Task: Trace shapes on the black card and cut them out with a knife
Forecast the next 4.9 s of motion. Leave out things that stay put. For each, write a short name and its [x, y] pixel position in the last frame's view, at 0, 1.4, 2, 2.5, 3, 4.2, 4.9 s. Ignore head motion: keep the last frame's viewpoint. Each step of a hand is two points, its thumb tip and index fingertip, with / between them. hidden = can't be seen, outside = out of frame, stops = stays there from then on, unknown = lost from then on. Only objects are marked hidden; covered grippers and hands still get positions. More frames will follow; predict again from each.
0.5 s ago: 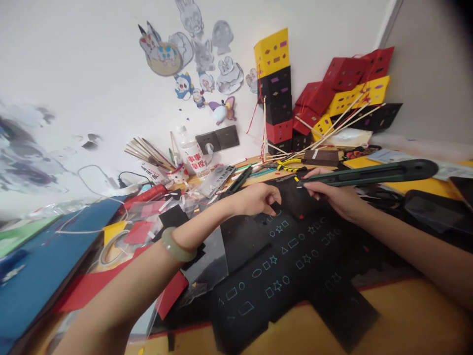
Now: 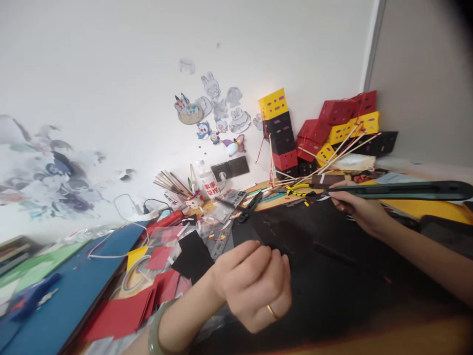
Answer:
black card with traced shapes: [314, 251] [327, 275] [320, 280] [320, 283] [323, 284] [319, 287] [317, 295]
dark green utility knife: [392, 191] hidden [316, 238] [310, 231] [310, 232] [327, 272] [323, 281]
left hand: [281, 264]/[285, 271] [282, 275]/[268, 256] [271, 282]/[275, 265] [271, 283]/[276, 265] [271, 283]/[276, 264] stops

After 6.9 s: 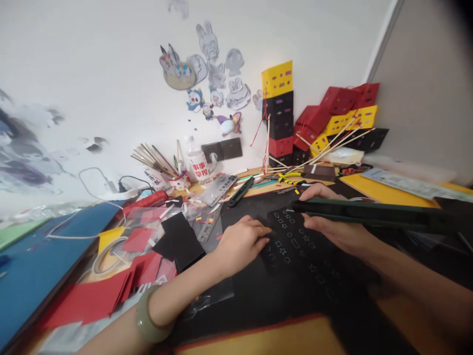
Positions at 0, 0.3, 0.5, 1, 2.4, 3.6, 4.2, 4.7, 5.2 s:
black card with traced shapes: [314, 258] [313, 260] [312, 260] [312, 247] [272, 219] [270, 218] [264, 221] [263, 221] [266, 217]
dark green utility knife: [370, 214] [387, 217] [394, 218] [398, 212] [295, 216] [301, 221] stops
left hand: [268, 241]/[272, 233] [276, 270]/[268, 237] [278, 271]/[269, 238] [276, 236]/[269, 233] [245, 258]/[258, 250] [245, 259]/[256, 249] [244, 259]/[256, 249] [245, 259]/[256, 249] [241, 228]/[249, 223]
right hand: [302, 220]/[303, 202] [305, 224]/[309, 206] [307, 226]/[310, 207] [314, 215]/[316, 197] [262, 243]/[258, 238] [265, 244]/[263, 241] [268, 244]/[267, 240] stops

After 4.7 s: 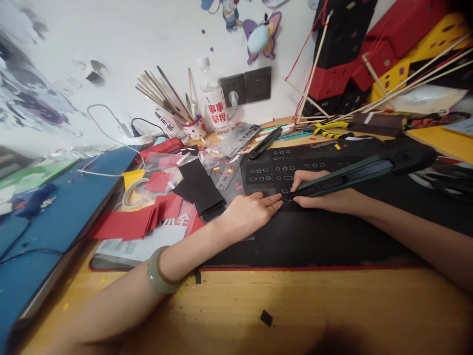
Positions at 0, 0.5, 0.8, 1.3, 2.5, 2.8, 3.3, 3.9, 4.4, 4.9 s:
black card with traced shapes: [292, 176] [296, 172] [300, 173] [293, 175] [296, 173] [297, 176] [301, 173] [330, 188] [329, 189] [325, 190]
dark green utility knife: [358, 173] [357, 176] [357, 188] [349, 171] [364, 160] [400, 162] [459, 176] outside outside [469, 231]
left hand: [268, 210]/[280, 202] [266, 179]/[275, 176] [281, 208]/[285, 199] [282, 208]/[283, 202] [268, 196]/[260, 191] [284, 206]/[283, 200] [289, 204]/[288, 200] [353, 268]/[346, 252] [349, 250]/[344, 231] [342, 248]/[341, 231]
right hand: [297, 199]/[299, 195] [297, 200]/[297, 196] [299, 201]/[296, 199] [297, 198]/[295, 194] [300, 181]/[303, 179] [313, 168]/[315, 167] [360, 177]/[360, 178] [372, 204]/[370, 203] [356, 212]/[355, 211] [357, 215]/[355, 215]

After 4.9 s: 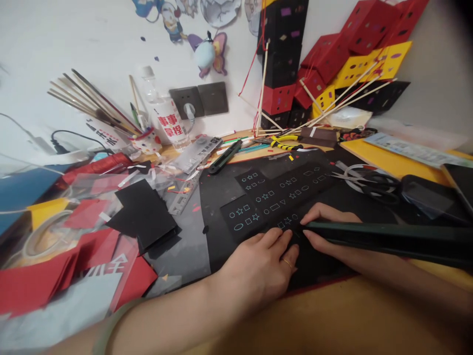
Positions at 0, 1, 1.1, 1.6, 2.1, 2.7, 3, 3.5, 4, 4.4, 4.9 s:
dark green utility knife: [388, 238] [389, 260] [389, 259] [403, 230] [405, 238] [394, 239] [404, 252] [404, 229] [400, 214] [417, 219] [393, 217]
left hand: [298, 267]/[297, 246] [295, 269]/[296, 246] [295, 268]/[296, 246] [290, 257]/[293, 248] [291, 247]/[296, 239] [294, 246]/[294, 238] [296, 245]/[292, 237] [290, 242]/[298, 235] [294, 238]/[297, 234] stops
right hand: [308, 228]/[306, 228] [310, 239]/[311, 234] [310, 239]/[312, 235] [313, 228]/[314, 228] [310, 228]/[310, 226] [309, 229]/[310, 227] [313, 234]/[314, 230] [314, 232]/[314, 228] [314, 229]/[314, 224] [318, 222]/[317, 217] [315, 232]/[312, 227]

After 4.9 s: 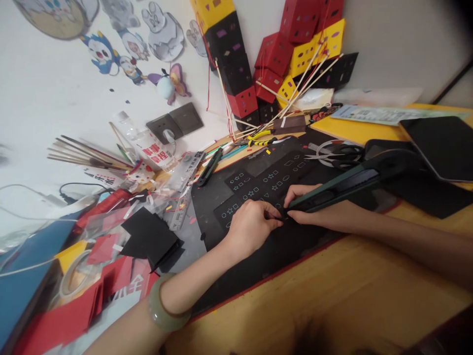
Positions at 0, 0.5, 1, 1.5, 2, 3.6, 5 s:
black card with traced shapes: [267, 194] [263, 197] [262, 199] [263, 198] [266, 196] [280, 192] [275, 166]
dark green utility knife: [347, 184] [350, 198] [348, 181] [354, 195] [355, 196] hidden [425, 117]
left hand: [280, 223]/[280, 220] [278, 223]/[280, 218] [282, 223]/[282, 222] [279, 219]/[281, 223] [284, 223]/[282, 220] [257, 234]/[264, 192] [260, 210]/[269, 193]
right hand: [292, 214]/[289, 211] [290, 218]/[288, 214] [289, 207]/[288, 202] [286, 205]/[282, 200] [287, 206]/[283, 200] unknown

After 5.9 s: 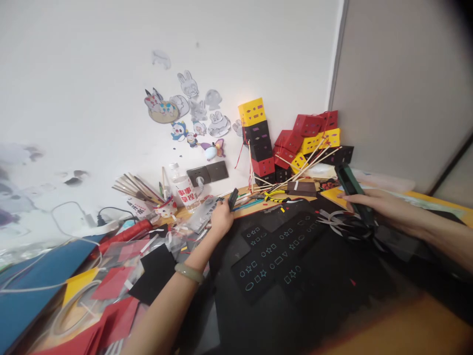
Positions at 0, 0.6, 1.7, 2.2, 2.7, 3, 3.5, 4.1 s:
dark green utility knife: [355, 194] [341, 182] [323, 186] [326, 187] [332, 192] stops
green utility knife with black slider: [231, 201] [238, 225] [272, 260] [272, 251] [270, 256] [271, 259] [272, 265] [285, 275]
left hand: [235, 207]/[231, 203] [252, 223]/[245, 217] [282, 260]/[282, 272] [275, 259]/[278, 271] [275, 261]/[277, 269] [276, 265]/[277, 267] [282, 269]/[279, 270] [304, 282]/[286, 278]
right hand: [343, 195]/[345, 205] [336, 181]/[335, 185] [320, 189]/[322, 185] [324, 191]/[335, 189] [331, 203]/[337, 206] [343, 223]/[345, 221] [348, 234]/[341, 219] [363, 224]/[352, 219]

